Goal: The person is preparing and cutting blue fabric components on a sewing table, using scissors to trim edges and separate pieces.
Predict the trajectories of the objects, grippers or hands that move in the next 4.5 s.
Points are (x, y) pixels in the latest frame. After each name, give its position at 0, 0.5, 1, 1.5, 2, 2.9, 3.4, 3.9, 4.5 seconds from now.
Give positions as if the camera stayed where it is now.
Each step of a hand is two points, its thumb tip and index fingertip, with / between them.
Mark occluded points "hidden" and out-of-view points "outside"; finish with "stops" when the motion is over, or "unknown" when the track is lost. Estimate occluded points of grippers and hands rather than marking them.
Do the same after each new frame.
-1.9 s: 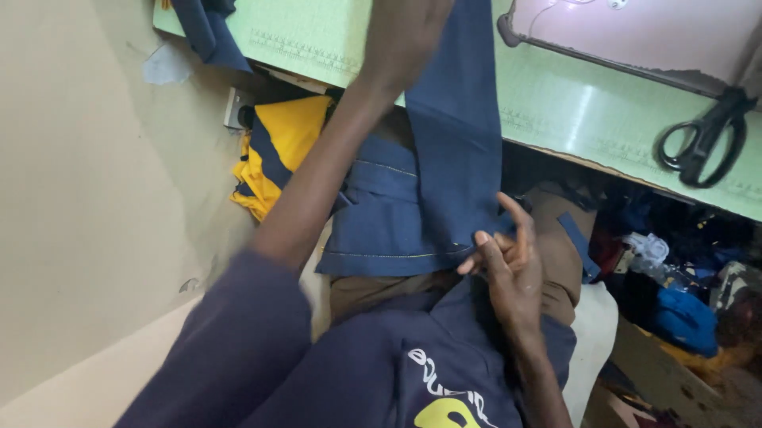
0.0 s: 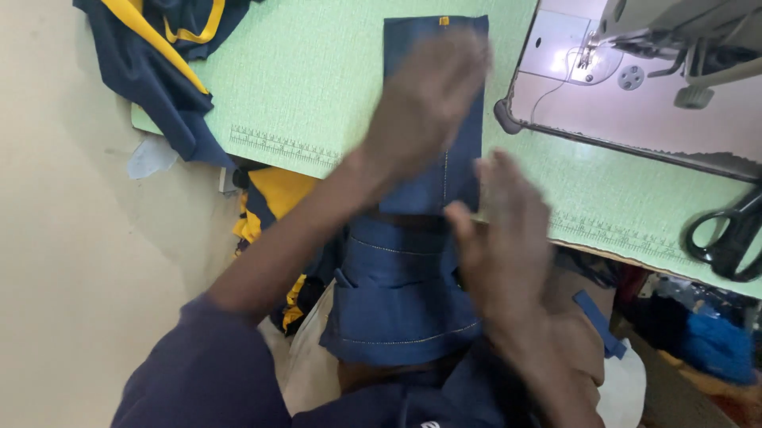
navy fabric panel with yellow stitching: (433, 119) (452, 121) (470, 123) (466, 152) (467, 157) (472, 148) (554, 167) (537, 176) (533, 174)
black-handled tailor's scissors: (738, 226) (738, 226) (738, 226) (738, 226) (738, 226) (738, 226) (757, 224) (523, 355) (459, 289)
right hand: (451, 203)/(483, 163) (423, 217)/(444, 160) (526, 192)/(515, 171) (568, 211)/(537, 195) (571, 207)/(540, 194) (563, 196)/(551, 189) (701, 214)/(760, 220) (536, 391)/(516, 398) (470, 328)/(469, 333)

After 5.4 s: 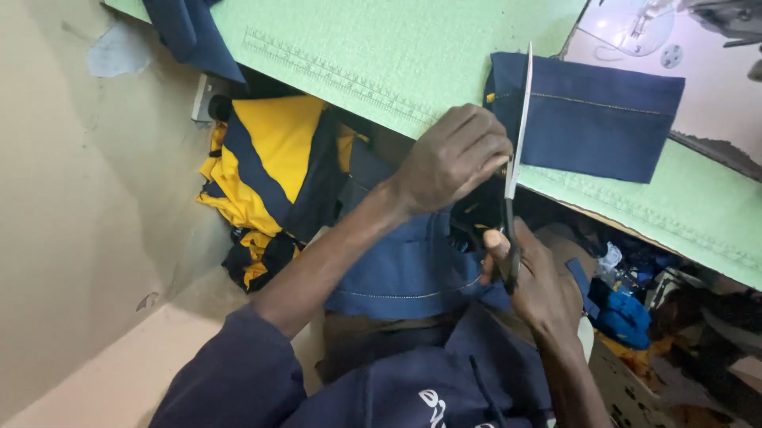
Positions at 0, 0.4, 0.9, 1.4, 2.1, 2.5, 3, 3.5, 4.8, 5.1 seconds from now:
navy fabric panel with yellow stitching: (586, 117) (594, 126) (556, 111) (456, 64) (444, 70) (442, 68) (446, 70) (454, 93) (487, 90) (508, 42)
black-handled tailor's scissors: (512, 184) (522, 207) (608, 284) (532, 265) (497, 218) (496, 211) (597, 232) (541, 242) (676, 228) (739, 191)
left hand: (512, 156)/(506, 147) (495, 222)/(487, 215) (533, 138)/(561, 81) (488, 81)/(485, 22) (490, 104)/(476, 36) (489, 104)/(474, 37) (487, 104)/(477, 37) (530, 10)/(517, 13) (555, 16)/outside (523, 4)/outside
right hand: (487, 233)/(483, 257) (505, 267)/(500, 293) (567, 333)/(540, 332) (517, 314)/(507, 354) (462, 279)/(504, 284) (463, 275)/(501, 283) (570, 272)/(530, 283) (520, 296)/(493, 308) (618, 256)/(604, 280) (686, 222)/(723, 205)

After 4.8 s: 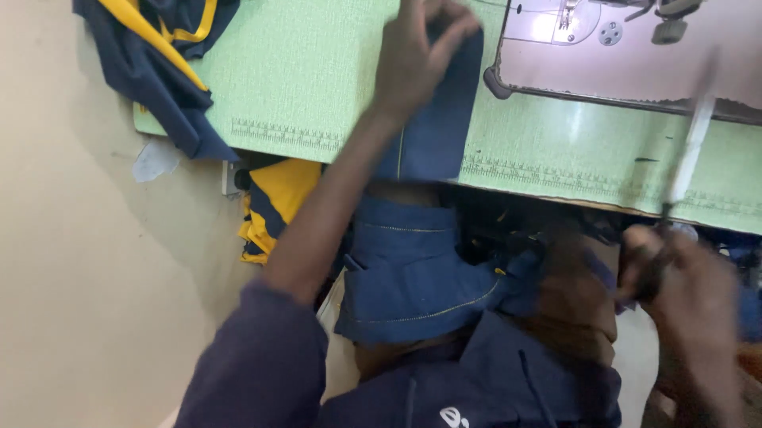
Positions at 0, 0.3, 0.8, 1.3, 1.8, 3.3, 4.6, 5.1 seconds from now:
navy fabric panel with yellow stitching: (429, 105) (424, 60) (421, 40) outside outside hidden hidden hidden
navy fabric panel with yellow stitching: (413, 300) (413, 300) (413, 300) (413, 300) hidden (404, 292) (431, 244) (446, 148)
black-handled tailor's scissors: (679, 190) (740, 134) (745, 111) stops
left hand: (475, 23)/(456, 12) (435, 25)/(438, 2) (419, 91)/(418, 70) outside outside (439, 325)/(436, 303) (299, 146)/(313, 122) (473, 34)/outside
right hand: (631, 232)/(623, 260) (697, 181)/(735, 154) (424, 84)/(427, 74) outside outside (485, 285)/(481, 278) (573, 269)/(578, 285) (501, 267)/(498, 281)

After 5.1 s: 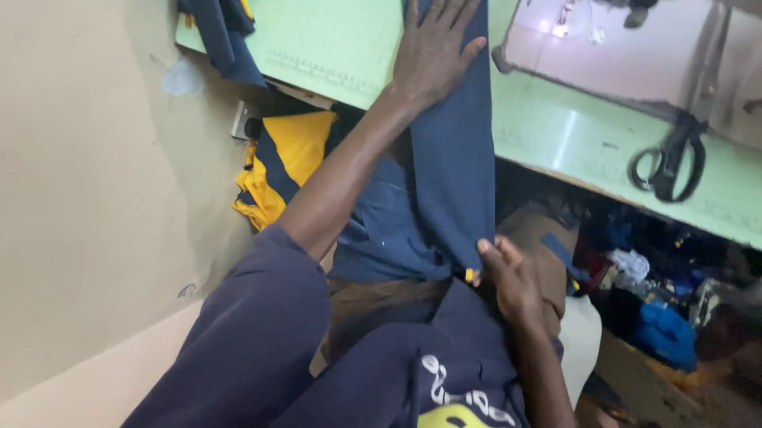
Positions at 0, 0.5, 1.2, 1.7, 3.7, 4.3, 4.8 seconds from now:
navy fabric panel with yellow stitching: (452, 125) (445, 124) (437, 91) (446, 68) (440, 56) (466, 129) (464, 99)
left hand: (487, 43)/outside (471, 85)/(474, 35) (441, 180)/(447, 169) (479, 4)/(475, 2) outside (399, 82)/(397, 68) (448, 103)/(445, 50)
right hand: (480, 242)/(475, 256) (469, 237)/(492, 198) (470, 134)/(457, 127) (454, 136)/(469, 150) (456, 124)/(472, 117) (546, 91)/(549, 100) (469, 119)/(507, 69)

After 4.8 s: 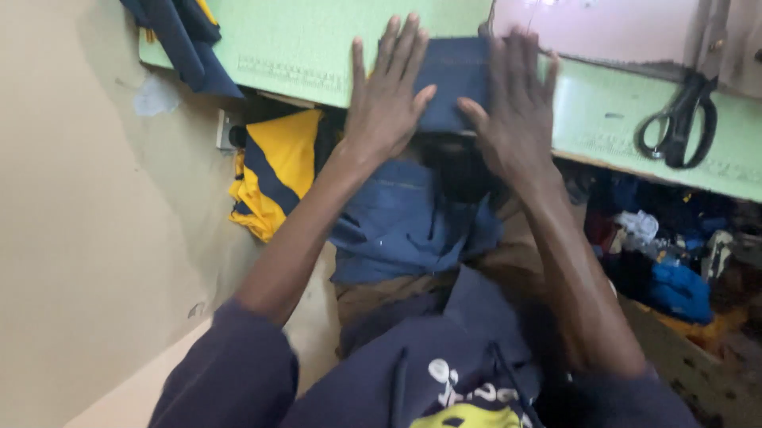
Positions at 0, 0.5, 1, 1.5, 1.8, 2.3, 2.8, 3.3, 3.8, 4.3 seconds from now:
navy fabric panel with yellow stitching: (452, 86) (463, 81) (458, 89) (460, 92) (461, 87) (469, 90) (549, 91) (535, 94) (534, 84) (531, 79)
black-handled tailor's scissors: (694, 86) (694, 86) (694, 86) (694, 86) (694, 86) (694, 86) (694, 108) (537, 246) (485, 202) (486, 191)
left hand: (436, 91)/(426, 34) (407, 74)/(400, 32) (380, 90)/(392, 81) unknown
right hand: (460, 106)/(495, 48) (554, 115)/(552, 79) (544, 131)/(520, 120) (531, 129)/(516, 122) (545, 125)/(519, 120) (547, 126)/(521, 117) (657, 142)/(700, 132) (518, 290)/(511, 312) (481, 251)/(475, 266) (473, 241)/(479, 262)

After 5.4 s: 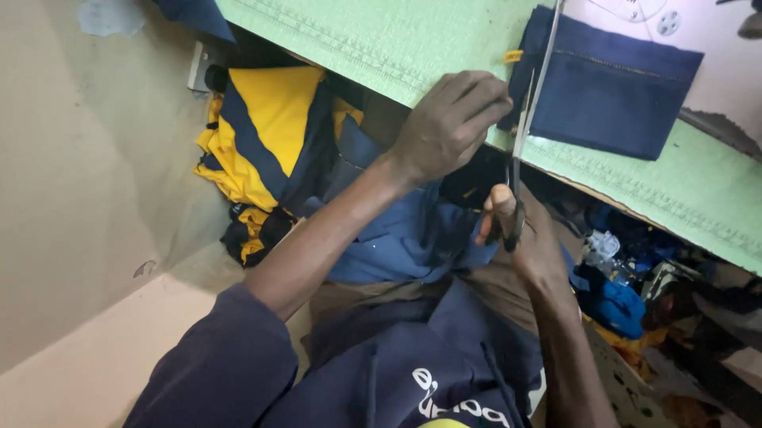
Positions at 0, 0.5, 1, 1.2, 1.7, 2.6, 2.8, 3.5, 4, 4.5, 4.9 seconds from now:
navy fabric panel with yellow stitching: (607, 86) (617, 91) (610, 103) (542, 72) (460, 25) (460, 35) (457, 37) (460, 42) (460, 64) (454, 76) (450, 78)
black-handled tailor's scissors: (522, 137) (523, 166) (600, 272) (583, 267) (501, 238) (499, 181) (496, 181) (499, 149) (489, 159) (491, 150) (492, 122)
left hand: (494, 108)/(510, 102) (477, 162)/(481, 156) (570, 102)/(618, 54) (508, 83)/(513, 16) (491, 37)/outside (497, 66)/outside (496, 65)/outside (488, 6)/outside (487, 35)/outside (477, 52)/outside (475, 54)/outside
right hand: (498, 184)/(482, 211) (503, 220)/(498, 245) (559, 318)/(531, 321) (546, 308)/(524, 320) (493, 286)/(476, 316) (470, 247)/(510, 253) (468, 246)/(509, 257) (460, 213)/(503, 234) (451, 218)/(486, 238) (453, 211)/(488, 237) (453, 179)/(481, 212)

